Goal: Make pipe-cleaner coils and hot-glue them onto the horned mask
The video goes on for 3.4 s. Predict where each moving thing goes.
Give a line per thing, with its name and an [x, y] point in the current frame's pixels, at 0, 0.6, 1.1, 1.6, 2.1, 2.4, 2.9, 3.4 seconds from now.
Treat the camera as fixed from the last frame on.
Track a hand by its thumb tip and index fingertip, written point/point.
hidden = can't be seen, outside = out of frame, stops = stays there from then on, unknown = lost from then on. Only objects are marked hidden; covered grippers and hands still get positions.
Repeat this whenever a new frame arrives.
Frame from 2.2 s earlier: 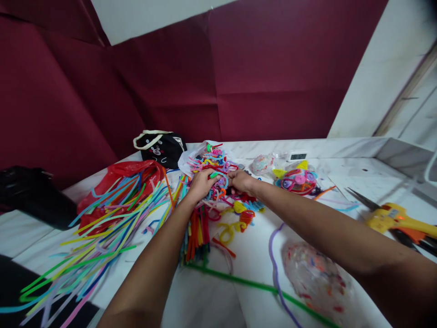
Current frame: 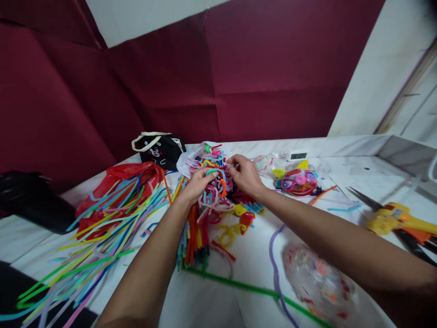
small silver gem: hidden hidden [294, 181] [366, 211] [396, 244] [402, 249] [393, 243] [383, 203]
left hand: [220, 173]/[216, 177] [223, 174]/[218, 176] [225, 176]/[219, 170] [226, 165]/[223, 159] [279, 187]/[275, 174] [278, 186]/[275, 179] [285, 188]/[286, 180] [293, 185]/[292, 179]
right hand: [229, 166]/[226, 164] [221, 176]/[220, 178] [291, 183]/[291, 181] [363, 221]/[366, 213] [398, 248]/[389, 248] [402, 253]/[396, 254] [394, 248]/[384, 245] [395, 201]/[390, 205]

